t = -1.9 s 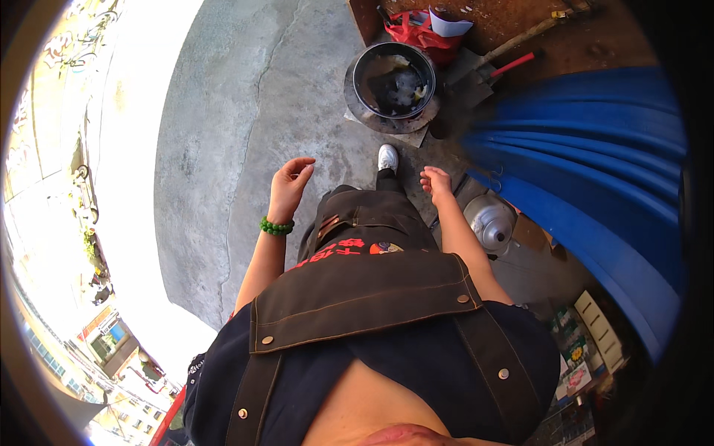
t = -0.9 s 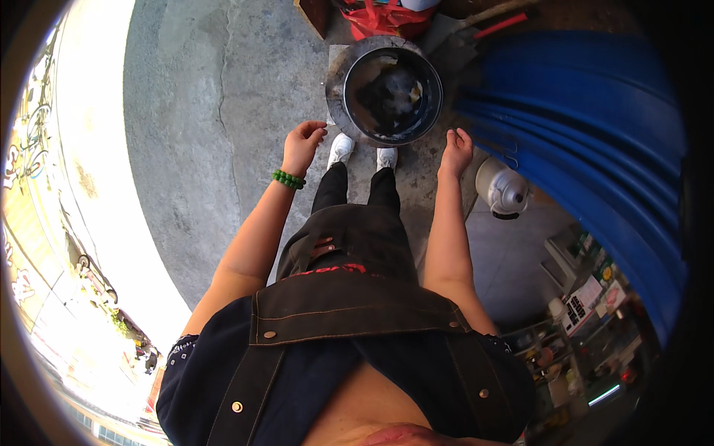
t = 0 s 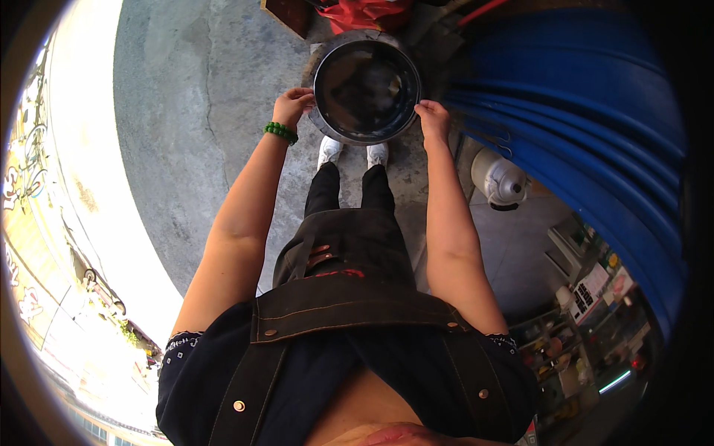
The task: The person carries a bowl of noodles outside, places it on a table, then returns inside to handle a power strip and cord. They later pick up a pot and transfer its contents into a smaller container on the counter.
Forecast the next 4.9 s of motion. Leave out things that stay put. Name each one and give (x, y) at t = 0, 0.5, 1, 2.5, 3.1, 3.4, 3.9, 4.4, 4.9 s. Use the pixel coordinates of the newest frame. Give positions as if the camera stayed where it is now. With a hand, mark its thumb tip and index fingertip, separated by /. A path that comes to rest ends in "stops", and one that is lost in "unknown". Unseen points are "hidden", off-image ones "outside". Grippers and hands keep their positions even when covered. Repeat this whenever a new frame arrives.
black metal pot: (367, 91) (361, 100) (379, 122) (498, 381) (515, 379) (528, 383) (551, 376) (573, 364) (598, 353)
left hand: (311, 94)/(312, 92) (302, 105)/(304, 103) (308, 117)/(312, 114) (502, 338)/(504, 338) (519, 355)/(518, 354) (533, 361)/(532, 359) (554, 357)/(553, 355) (574, 348)/(573, 348) (599, 339)/(599, 338)
right hand: (414, 105)/(418, 101) (410, 113)/(415, 108) (431, 156)/(441, 146) (493, 393)/(497, 390) (503, 386)/(504, 383) (516, 390)/(517, 388) (543, 382)/(544, 381) (568, 370)/(568, 369) (596, 357)/(596, 356)

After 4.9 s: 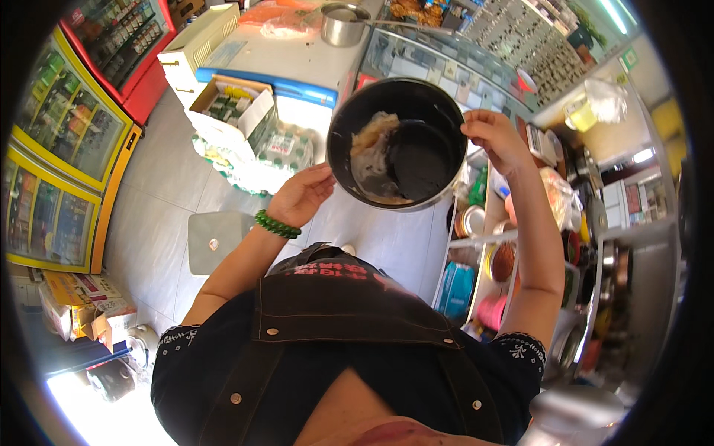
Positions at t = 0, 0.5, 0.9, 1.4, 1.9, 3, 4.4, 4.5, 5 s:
black metal pot: (397, 144) outside outside outside outside outside stops
left hand: (323, 170)/(329, 165) (302, 29)/(305, 27) (330, 7)/(332, 5) (357, 6)/(359, 5) (314, 19)/(310, 19) (317, 27)/(318, 28) (312, 13)/(309, 12) (309, 7)/(305, 6) outside
right hand: (464, 126)/(462, 122) outside outside outside outside outside outside outside outside

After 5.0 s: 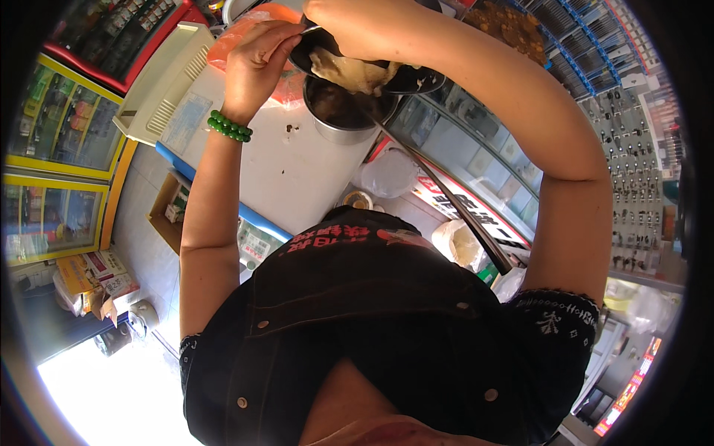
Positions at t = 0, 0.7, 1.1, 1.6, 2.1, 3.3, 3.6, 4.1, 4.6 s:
black metal pot: (368, 58) (359, 71) (364, 71) (370, 65) (371, 48) (368, 39) (364, 45) (364, 19) (363, 17)
left hand: (297, 38)/(300, 27) (287, 47)/(291, 35) (297, 42)/(300, 30) (302, 32)/(308, 17) (307, 23)/(311, 9) (303, 24)/(314, 9) (299, 33)/(311, 18) outside outside
right hand: (336, 38)/(342, 35) (312, 41)/(321, 40) (330, 43)/(336, 41) (347, 29)/(353, 28) (469, 58)/(472, 56) (432, 82)/(434, 78) (428, 87)/(432, 83) (432, 66)/(434, 61) (432, 53)/(430, 56)

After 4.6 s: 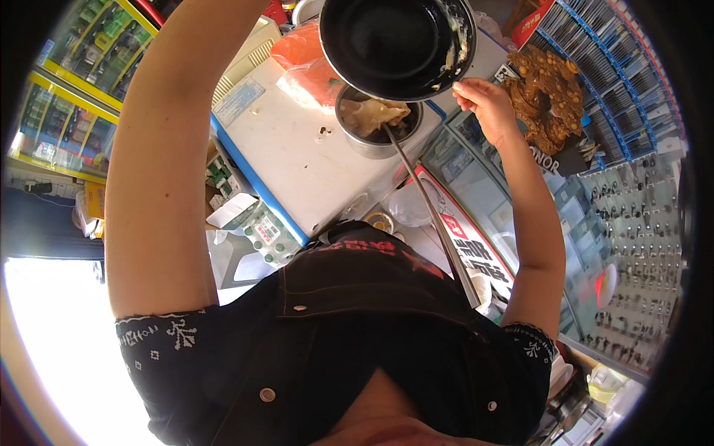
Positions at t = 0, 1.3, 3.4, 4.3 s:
black metal pot: (397, 40) (393, 38) (349, 5) (582, 187)
white paper tissue: hidden hidden (553, 335) (592, 262)
left hand: outside outside outside (602, 114)/(593, 107)
right hand: (457, 84)/(457, 87) (446, 81)/(444, 82) (539, 333)/(539, 333) (586, 271)/(587, 261)

